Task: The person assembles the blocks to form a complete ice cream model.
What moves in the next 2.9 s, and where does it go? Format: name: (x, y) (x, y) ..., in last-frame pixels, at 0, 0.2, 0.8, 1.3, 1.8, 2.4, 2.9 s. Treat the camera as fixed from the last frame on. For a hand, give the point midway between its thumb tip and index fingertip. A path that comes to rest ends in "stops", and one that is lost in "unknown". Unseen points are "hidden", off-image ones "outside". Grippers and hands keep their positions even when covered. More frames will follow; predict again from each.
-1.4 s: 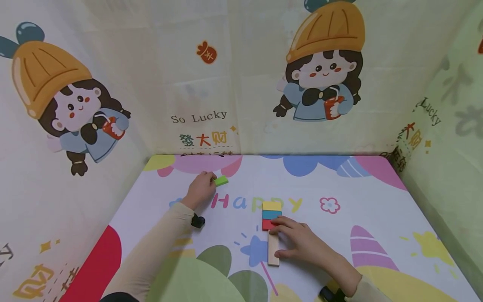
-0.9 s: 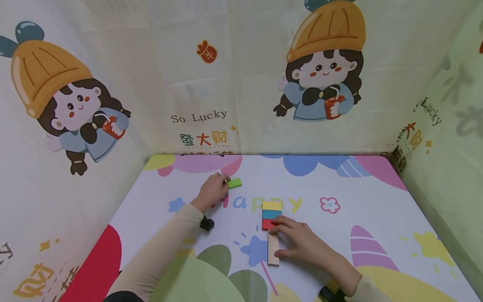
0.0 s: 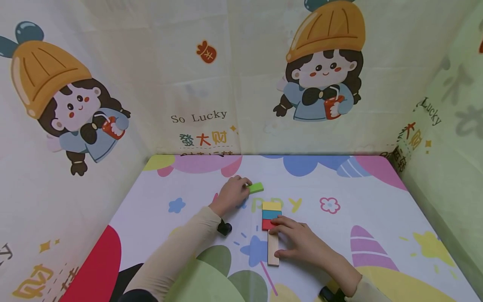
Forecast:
green block: (256, 188) (260, 190) (269, 193) (273, 196) stops
left hand: (250, 189) (253, 190) (262, 193) (267, 197) stops

